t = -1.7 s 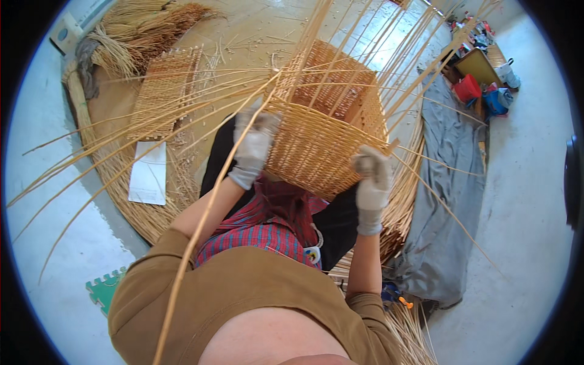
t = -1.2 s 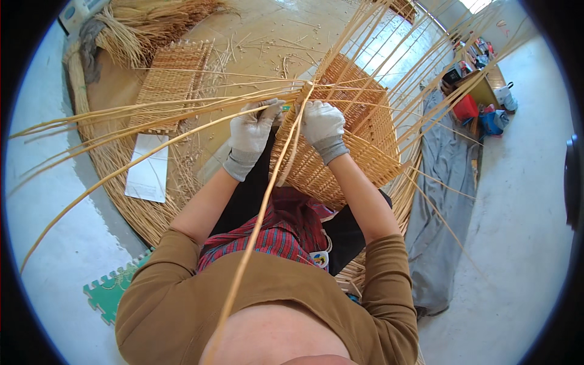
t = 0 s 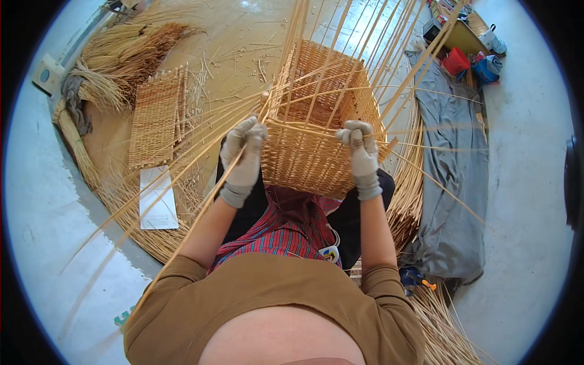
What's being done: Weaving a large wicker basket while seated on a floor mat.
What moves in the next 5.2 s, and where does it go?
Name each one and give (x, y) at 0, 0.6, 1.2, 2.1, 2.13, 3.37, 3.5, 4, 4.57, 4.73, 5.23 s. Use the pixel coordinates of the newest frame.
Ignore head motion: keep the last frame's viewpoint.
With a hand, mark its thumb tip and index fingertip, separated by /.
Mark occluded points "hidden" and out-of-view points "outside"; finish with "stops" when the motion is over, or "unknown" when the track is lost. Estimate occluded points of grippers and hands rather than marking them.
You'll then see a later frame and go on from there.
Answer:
large wicker basket: (319, 120) (318, 118) (316, 119) (320, 120) (319, 122) (332, 123) (334, 120) (312, 117) (321, 118) (315, 117) (318, 123)
left hand: (257, 133)/(251, 116) (294, 111)/(277, 97) (289, 102)/(275, 109) (326, 120)/(316, 109) (331, 125)/(324, 107) (269, 133)/(261, 111) (274, 134)/(264, 111) (271, 129)/(264, 112) (297, 142)/(306, 115) (292, 135)/(303, 111) (298, 134)/(295, 113)
right hand: (360, 131)/(351, 133) (319, 158)/(319, 151) (341, 104)/(362, 84) (382, 138)/(391, 130) (381, 146)/(387, 138) (288, 68)/(313, 65) (290, 69)/(293, 67) (332, 122)/(326, 119) (317, 76)/(322, 51) (326, 93)/(343, 63) (346, 110)/(368, 90)

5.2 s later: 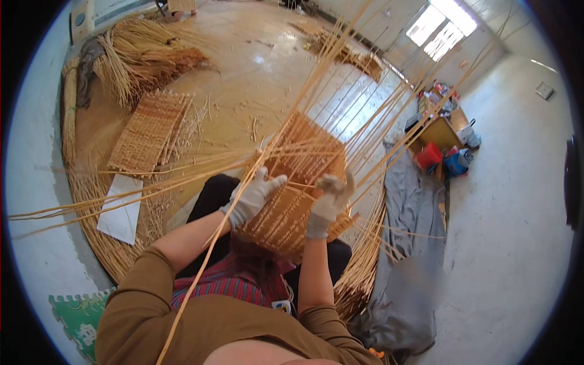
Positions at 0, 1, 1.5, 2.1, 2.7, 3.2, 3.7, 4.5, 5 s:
left hand: (273, 193)/(275, 173) (326, 215)/(345, 204) (339, 213)/(345, 199) (322, 204)/(327, 198) (244, 191)/(242, 185) (231, 192)/(235, 177) (229, 169)/(233, 153) (269, 167)/(265, 156) (266, 162)/(263, 161)
right hand: (321, 180)/(344, 166) (368, 209)/(374, 205) (324, 223)/(333, 207) (346, 199)/(355, 197) (214, 204)/(218, 186) (189, 252)/(193, 234) (338, 200)/(316, 195) (291, 126)/(294, 115) (312, 173)/(327, 165)

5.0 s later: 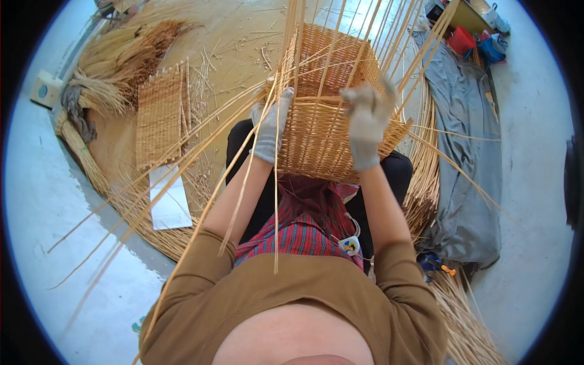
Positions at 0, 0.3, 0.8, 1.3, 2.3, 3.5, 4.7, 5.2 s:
large wicker basket: (333, 105) (341, 109) (345, 109) (341, 108) (348, 109) (339, 112) (343, 111) (335, 107)
left hand: (297, 92)/(294, 91) (301, 121)/(298, 113) (342, 98)/(334, 102) (362, 128)/(377, 110) (273, 108)/(237, 76) (340, 119)/(363, 101) (390, 117)/(387, 105) (418, 135)/(425, 120)
right hand: (354, 90)/(368, 77) (387, 129)/(389, 124) (394, 97)/(411, 83) (430, 142)/(443, 130) (323, 110)/(321, 97) (420, 117)/(439, 108) (403, 117)/(429, 97) (411, 117)/(425, 116)

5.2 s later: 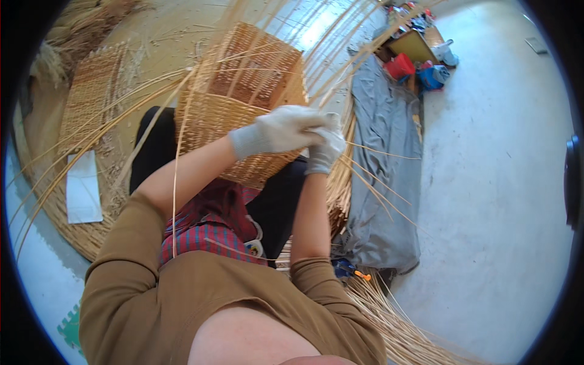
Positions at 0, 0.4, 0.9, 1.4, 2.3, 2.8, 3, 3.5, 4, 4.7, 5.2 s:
short thin wicker offcut: (239, 255) (239, 255) (239, 255) (239, 255) (239, 255) (239, 255) (228, 255) (255, 171) hidden hidden hidden
left hand: (327, 135)/(336, 121) (181, 109)/(181, 94) (208, 98)/(201, 58) (212, 82)/(207, 71) (239, 121)/(255, 97) (268, 129)/(293, 109) (260, 161)/(274, 135) (234, 212)/(241, 192) (155, 121)/(166, 128) (234, 201)/(234, 197) (217, 124)/(232, 94)
right hand: (324, 120)/(339, 120) (194, 136)/(192, 124) (289, 124)/(280, 124) (241, 46)/(267, 14) (310, 118)/(329, 104) (321, 195)/(329, 173) (265, 275)/(258, 250) (275, 179)/(286, 166) (348, 206)/(349, 202) (296, 120)/(302, 115) (275, 82)/(282, 71)

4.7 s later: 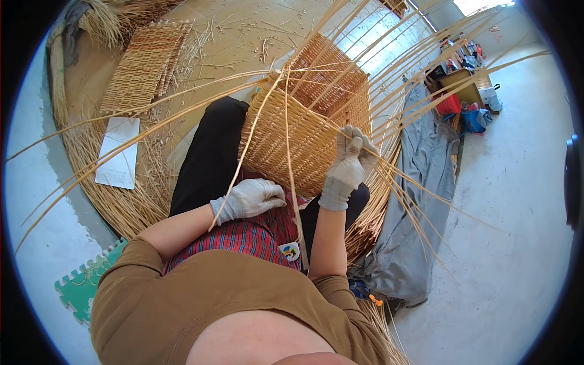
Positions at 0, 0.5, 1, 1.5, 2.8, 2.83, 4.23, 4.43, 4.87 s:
large wicker basket: (308, 114) (308, 111) (307, 114) (310, 113) (324, 114) (322, 113) (319, 115) (318, 112) (313, 112)
left hand: (282, 204)/(281, 200) (281, 126)/(304, 102) (318, 138)/(339, 113) (347, 157)/(370, 146) (263, 100)/(259, 84) (261, 99)/(257, 83) (269, 107)/(286, 82) (279, 103)/(288, 84) (279, 92)/(285, 75)
right hand: (360, 142)/(367, 139) (348, 101)/(358, 93) (375, 118)/(392, 106) (398, 156)/(404, 158) (227, 126)/(229, 108) (223, 128)/(224, 111) (293, 149)/(295, 140) (327, 116)/(331, 108) (317, 141)/(328, 126)

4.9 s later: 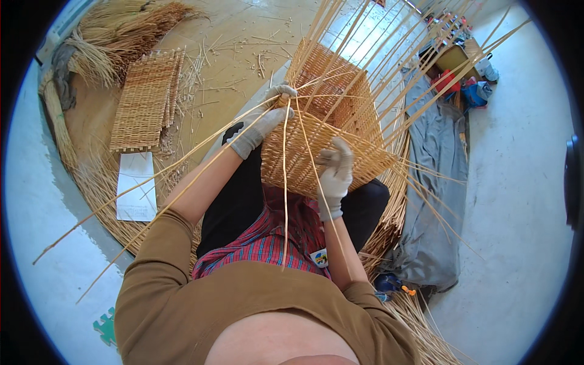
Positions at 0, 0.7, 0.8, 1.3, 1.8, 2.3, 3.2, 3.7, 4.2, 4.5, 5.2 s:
large wicker basket: (326, 120) (331, 127) (336, 129) (332, 126) (331, 127) (335, 124) (337, 128) (343, 127) (339, 124) (335, 126) (333, 124)
left hand: (290, 108)/(293, 91) (317, 148)/(334, 121) (319, 147)/(335, 121) (352, 147)/(375, 127) (320, 152)/(327, 136) (269, 118)/(267, 105) (276, 123)/(273, 115) (301, 144)/(313, 107) (333, 148)/(351, 123) (372, 159)/(394, 148) (282, 109)/(273, 98)
right hand: (336, 149)/(343, 133) (360, 140)/(374, 130) (365, 100)/(378, 84) (407, 106)/(415, 91) (372, 147)/(373, 133) (301, 60)/(334, 76) (363, 127)/(345, 123) (360, 63)/(383, 44) (403, 123)/(427, 112) (424, 151)/(436, 146) (241, 158)/(239, 142)

